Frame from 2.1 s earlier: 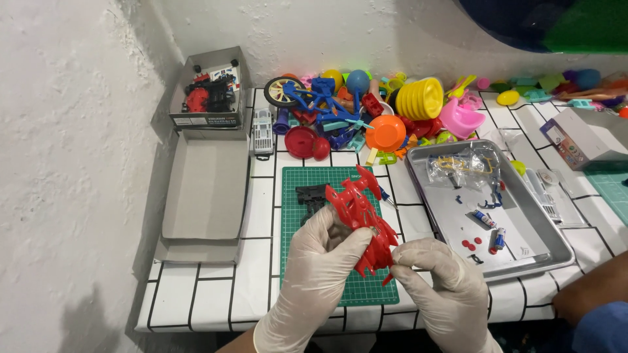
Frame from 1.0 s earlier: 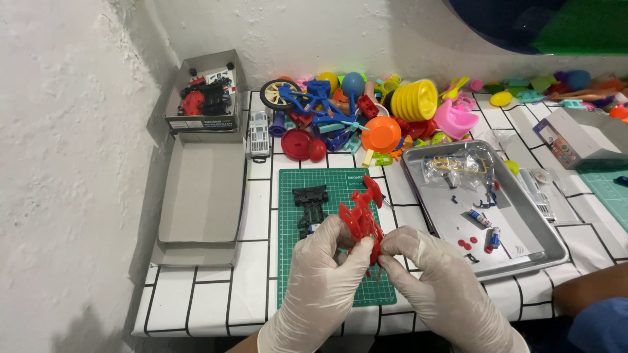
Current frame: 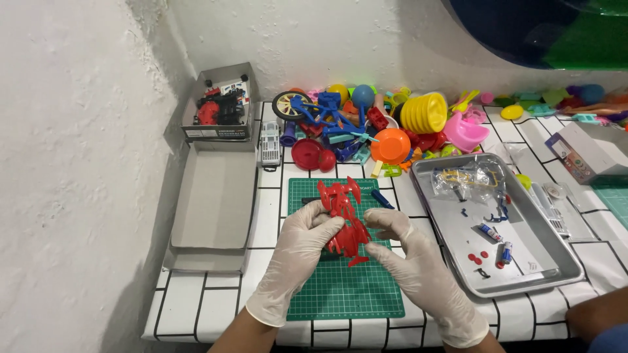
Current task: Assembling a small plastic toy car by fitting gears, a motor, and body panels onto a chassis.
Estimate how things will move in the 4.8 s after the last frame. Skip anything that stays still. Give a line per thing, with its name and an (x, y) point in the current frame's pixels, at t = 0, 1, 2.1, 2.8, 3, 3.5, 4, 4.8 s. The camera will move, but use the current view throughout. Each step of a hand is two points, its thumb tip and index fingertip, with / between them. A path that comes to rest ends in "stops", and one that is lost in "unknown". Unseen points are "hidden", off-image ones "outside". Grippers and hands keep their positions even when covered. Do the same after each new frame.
red toy car body shell: (343, 221) (359, 222) (372, 235) (369, 236) (361, 239) (358, 246) (357, 248) (356, 253)
black toy car chassis: (312, 206) (312, 206) (329, 226) (334, 234) (342, 243) (344, 252) (344, 253) (348, 260)
left hand: (344, 219)/(346, 205) (350, 232)/(363, 211) (319, 215)/(316, 226) (327, 224)/(330, 220) (343, 236)/(346, 229) (353, 251)/(350, 231) (359, 257)/(345, 222) (354, 257)/(352, 232)
right hand: (367, 246)/(364, 216) (361, 222)/(353, 213) (379, 224)/(361, 222) (362, 248)/(370, 225) (357, 253)/(367, 229) (356, 260)/(364, 235) (358, 262)/(366, 238) (369, 257)/(361, 234)

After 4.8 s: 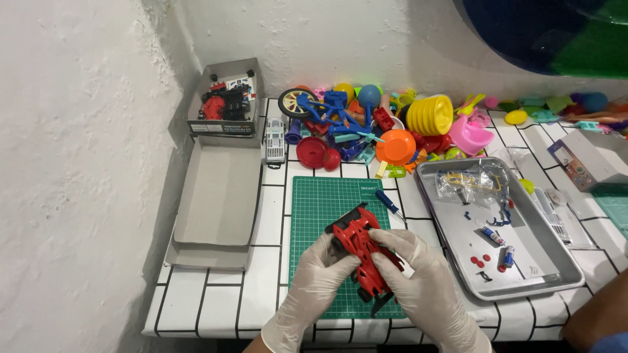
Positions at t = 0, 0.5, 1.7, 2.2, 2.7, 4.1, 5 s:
red toy car body shell: (364, 253) (357, 255) (351, 236) (350, 232) (354, 234) (349, 241) (367, 244)
black toy car chassis: (360, 261) (356, 262) (352, 255) (352, 252) (356, 257) (352, 253) (373, 256)
small black body clip: (484, 276) (484, 276) (484, 276) (484, 276) (484, 276) (486, 268) (401, 275)
left hand: (362, 257)/(359, 233) (350, 244)/(359, 223) (356, 224)/(356, 225) (352, 224)/(351, 225) (360, 233)/(366, 231) (350, 239)/(351, 230) (374, 238)/(376, 236)
right hand: (377, 258)/(369, 234) (367, 248)/(361, 227) (376, 274)/(361, 252) (372, 279)/(361, 247) (380, 272)/(360, 257) (493, 275)/(485, 267) (400, 282)/(410, 271)

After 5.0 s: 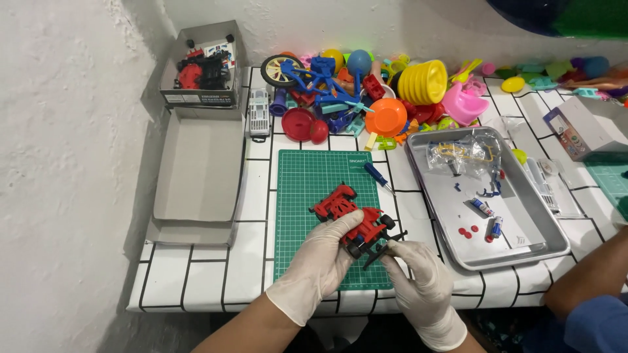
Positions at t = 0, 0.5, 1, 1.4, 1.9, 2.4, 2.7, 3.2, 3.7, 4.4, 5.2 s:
red toy car body shell: (351, 218) (349, 219) (352, 218) (354, 216) (356, 217) (354, 219) (353, 217) (348, 215) (351, 217) (350, 219) (337, 201)
black toy car chassis: (357, 229) (355, 230) (358, 229) (359, 227) (361, 228) (358, 230) (358, 228) (352, 226) (355, 230) (353, 231) (342, 213)
left hand: (358, 212)/(361, 209) (361, 215)/(360, 216) (362, 213)/(365, 213) (363, 212)/(364, 211) (365, 211)/(369, 212) (365, 211)/(370, 215) (364, 211)/(372, 213) (358, 208)/(366, 210) (361, 212)/(372, 214) (360, 213)/(368, 217) (349, 202)/(345, 196)
right hand: (384, 255)/(394, 243) (384, 250)/(384, 239) (385, 249)/(392, 237) (387, 248)/(392, 238) (390, 247)/(389, 233) (389, 244)/(386, 236) (386, 241)/(380, 235) (382, 236)/(380, 227) (384, 238)/(380, 240) (379, 242)/(369, 243) (394, 255)/(392, 238)

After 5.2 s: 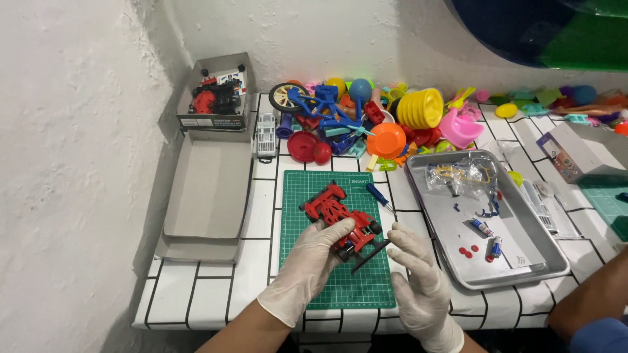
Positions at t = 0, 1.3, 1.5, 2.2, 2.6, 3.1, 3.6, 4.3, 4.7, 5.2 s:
red toy car body shell: (339, 219) (331, 228) (332, 230) (326, 226) (329, 225) (331, 229) (329, 227) (326, 224) (329, 229) (331, 231)
black toy car chassis: (343, 229) (331, 228) (332, 230) (326, 229) (329, 228) (331, 230) (329, 229) (327, 227) (329, 231) (331, 234)
small red guide roller: (468, 255) (468, 253) (468, 253) (346, 190) (349, 191) (343, 194) (341, 192) (339, 189) (345, 193) (348, 197)
left hand: (350, 219)/(347, 214) (334, 225)/(331, 210) (336, 227)/(337, 209) (338, 219)/(335, 203) (331, 218)/(339, 204) (333, 221)/(341, 207) (332, 220)/(340, 206) (328, 219)/(336, 203) (330, 221)/(342, 208) (333, 224)/(344, 210)
right hand: (394, 270)/(391, 253) (473, 255)/(469, 251) (472, 255)/(473, 256) (345, 197)/(344, 185) (353, 199)/(349, 188) (349, 200)/(344, 190) (347, 200)/(343, 186) (422, 195)/(421, 183) (469, 245)/(466, 241) (464, 236)/(459, 242)

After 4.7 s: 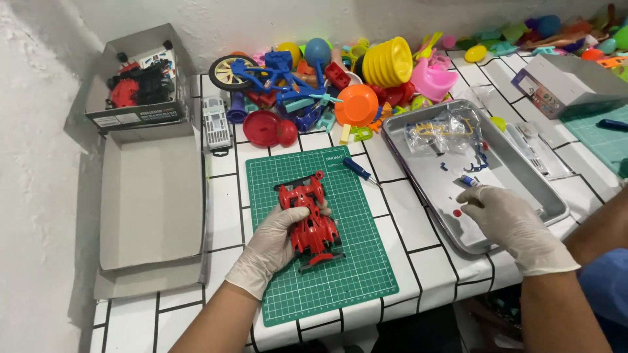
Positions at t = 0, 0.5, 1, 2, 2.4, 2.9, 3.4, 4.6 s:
left hand: (308, 210)/(319, 192) (312, 214)/(322, 194) (308, 208)/(316, 190) (311, 206)/(315, 187) (313, 208)/(318, 190) (314, 206)/(318, 189) (314, 206)/(316, 187) (314, 204)/(311, 176)
right hand: (466, 206)/(461, 202) (459, 196)/(453, 204) (352, 167)/(349, 160) (317, 169)/(314, 164) stops

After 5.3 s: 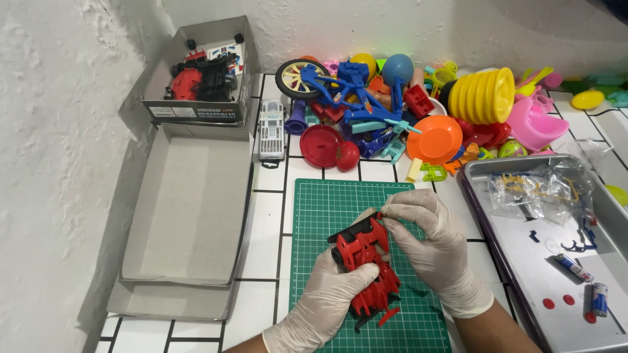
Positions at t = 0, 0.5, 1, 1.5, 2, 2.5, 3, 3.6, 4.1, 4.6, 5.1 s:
black toy car chassis: (363, 267) (363, 267) (362, 265) (361, 265) (359, 260) (357, 257) (357, 254) (357, 254) (359, 259) (359, 257) (367, 266)
small red guide roller: (379, 215) (379, 216) (380, 215) (380, 215) (381, 216) (381, 216) (381, 217) (383, 218) (387, 220) (385, 219) (393, 231)
left hand: (378, 262)/(379, 227) (377, 262)/(376, 222) (377, 263)/(379, 225) (378, 263)/(371, 213) (380, 265)/(372, 213) (379, 265)/(370, 212) (381, 270)/(372, 214) (382, 272)/(372, 214) (383, 276)/(377, 216) (383, 273)/(374, 215) (377, 279)/(383, 227)
right hand: (385, 218)/(387, 210) (388, 220)/(387, 210) (387, 217)/(387, 209) (387, 219)/(390, 211) (388, 217)/(390, 212) (386, 218)/(391, 211) (388, 218)/(392, 213) (390, 219)/(395, 215) (395, 226)/(392, 230) (394, 223)/(397, 218) (398, 237)/(400, 241)

